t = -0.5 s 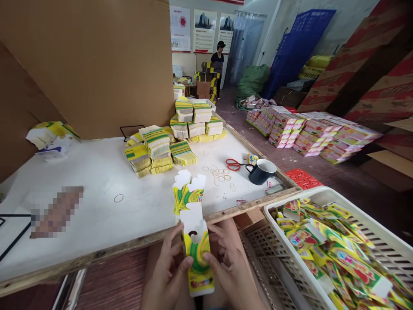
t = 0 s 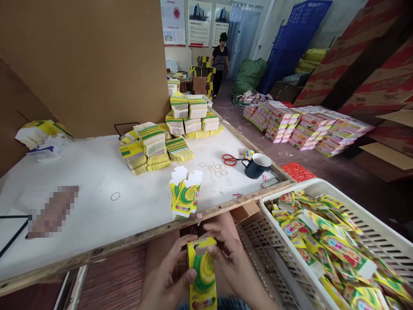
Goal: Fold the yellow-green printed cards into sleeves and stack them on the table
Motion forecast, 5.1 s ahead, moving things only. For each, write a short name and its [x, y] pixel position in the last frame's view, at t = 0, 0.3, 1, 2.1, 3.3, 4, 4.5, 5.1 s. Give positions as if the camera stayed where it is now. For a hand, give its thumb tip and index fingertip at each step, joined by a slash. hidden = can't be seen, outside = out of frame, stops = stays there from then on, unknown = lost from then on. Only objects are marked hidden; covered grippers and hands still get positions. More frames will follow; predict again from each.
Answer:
yellow-green printed card sleeve: [203, 276] [203, 270] [201, 267] [340, 244] hidden hidden hidden hidden
yellow-green printed card sleeve: [188, 195] [188, 195] [188, 195] [206, 217] [202, 258] [206, 269] [204, 267] [212, 271]
left hand: [196, 268]/[198, 237] [197, 264]/[198, 238] [197, 257]/[197, 233] [202, 270]/[211, 259] [196, 262]/[194, 231] [200, 264]/[199, 238] [201, 265]/[200, 236] [208, 265]/[206, 238]
right hand: [212, 245]/[203, 229] [205, 255]/[202, 235] [205, 251]/[202, 232] [214, 226]/[206, 230] [210, 252]/[206, 226] [220, 241]/[209, 234] [209, 254]/[205, 235] [214, 246]/[204, 234]

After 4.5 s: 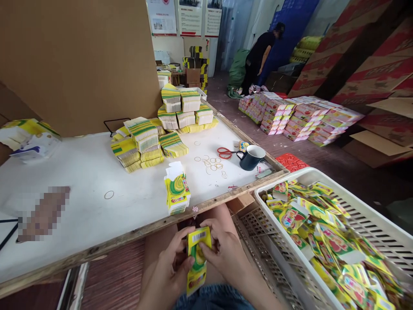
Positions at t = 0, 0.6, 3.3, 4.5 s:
yellow-green printed card sleeve: [198, 259] [206, 263] hidden hidden
yellow-green printed card sleeve: [177, 184] [177, 184] [190, 250] [199, 259]
right hand: [205, 246]/[200, 228] [209, 238]/[199, 227] [198, 244]/[193, 243] [205, 247]/[199, 229]

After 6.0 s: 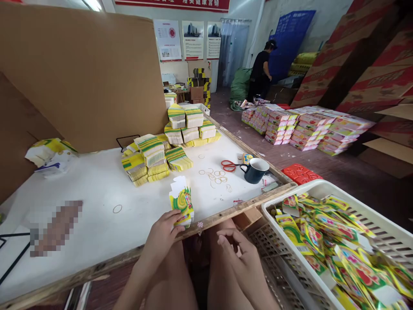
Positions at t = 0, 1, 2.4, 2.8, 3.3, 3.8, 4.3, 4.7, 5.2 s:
yellow-green printed card sleeve: [181, 200] [191, 260] [204, 283] [205, 283] [211, 281] [215, 283] [293, 240] hidden hidden
yellow-green printed card sleeve: hidden [182, 200] [182, 200] [182, 200] [182, 200] [182, 200] [182, 202] [182, 202] [186, 211]
left hand: [182, 224]/[186, 215] [184, 266]/[194, 248] [200, 277]/[200, 250] [201, 277]/[201, 248] [208, 274]/[207, 246] [212, 273]/[210, 246] [184, 224]/[187, 212] [174, 228]/[183, 221] [180, 237]/[185, 230]
right hand: [222, 237]/[218, 237] [201, 265]/[198, 261] [209, 269]/[203, 251] [209, 270]/[205, 249] [213, 263]/[209, 246] [220, 251]/[215, 248] [278, 234]/[277, 223] [217, 234]/[207, 236] [188, 230]/[187, 226]

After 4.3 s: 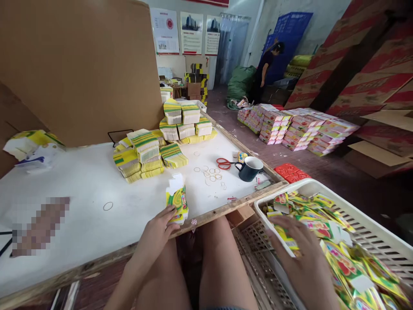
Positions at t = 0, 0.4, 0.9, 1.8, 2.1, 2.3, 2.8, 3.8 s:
yellow-green printed card sleeve: [176, 199] [176, 199] [181, 208] [182, 251] [183, 255] [181, 257] [187, 247] [193, 270]
left hand: [178, 220]/[181, 208] [167, 225]/[178, 218] [174, 234]/[179, 227] [168, 252]/[178, 236] [176, 253]/[184, 238] [177, 249]/[183, 235] [181, 255]/[172, 228] [191, 268]/[191, 239]
right hand: [271, 230]/[269, 219] [212, 231]/[201, 233] [183, 227]/[181, 223] [194, 244]/[192, 244] [191, 258]/[189, 251] [189, 254]/[188, 252] [193, 248]/[195, 234] [199, 258]/[195, 237]

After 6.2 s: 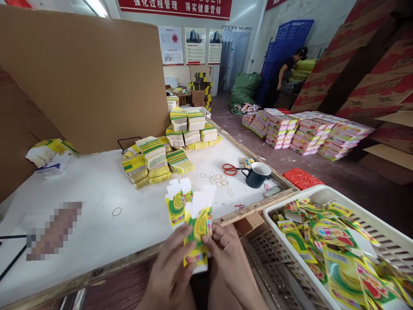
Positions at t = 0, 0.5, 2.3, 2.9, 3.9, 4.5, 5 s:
yellow-green printed card sleeve: [198, 231] [193, 264] [204, 282] [203, 282] [216, 288] [347, 280] [347, 280]
yellow-green printed card sleeve: hidden hidden [177, 205] [177, 205] [177, 205] [172, 205] [207, 243]
left hand: [188, 259]/[193, 240] [179, 277]/[191, 254] unknown
right hand: [205, 234]/[201, 231] [206, 261]/[203, 261] [209, 278]/[204, 255] [208, 278]/[201, 250] [224, 259]/[220, 258] [244, 243]/[240, 229] [210, 262]/[211, 233]

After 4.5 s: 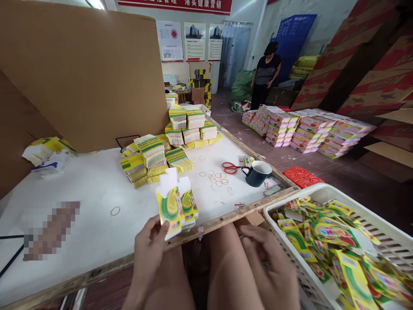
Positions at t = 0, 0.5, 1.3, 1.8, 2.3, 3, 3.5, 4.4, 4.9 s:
yellow-green printed card sleeve: [170, 205] [206, 244] [201, 264] [207, 267] [210, 289] [207, 285] [206, 283] [369, 271] [369, 271]
left hand: [174, 224]/[172, 218] [199, 275]/[209, 264] [198, 260]/[207, 257] [198, 278]/[192, 237] [204, 306]/[203, 283] [201, 281]/[206, 256] [202, 279]/[203, 251] [185, 222]/[190, 215] [188, 233]/[190, 218]
right hand: [244, 244]/[240, 230] [209, 263]/[210, 234] [213, 258]/[208, 259] [219, 264]/[214, 239] [213, 268]/[214, 280] [213, 278]/[205, 254] [215, 271]/[209, 248] [248, 237]/[244, 232] [210, 217]/[210, 208]

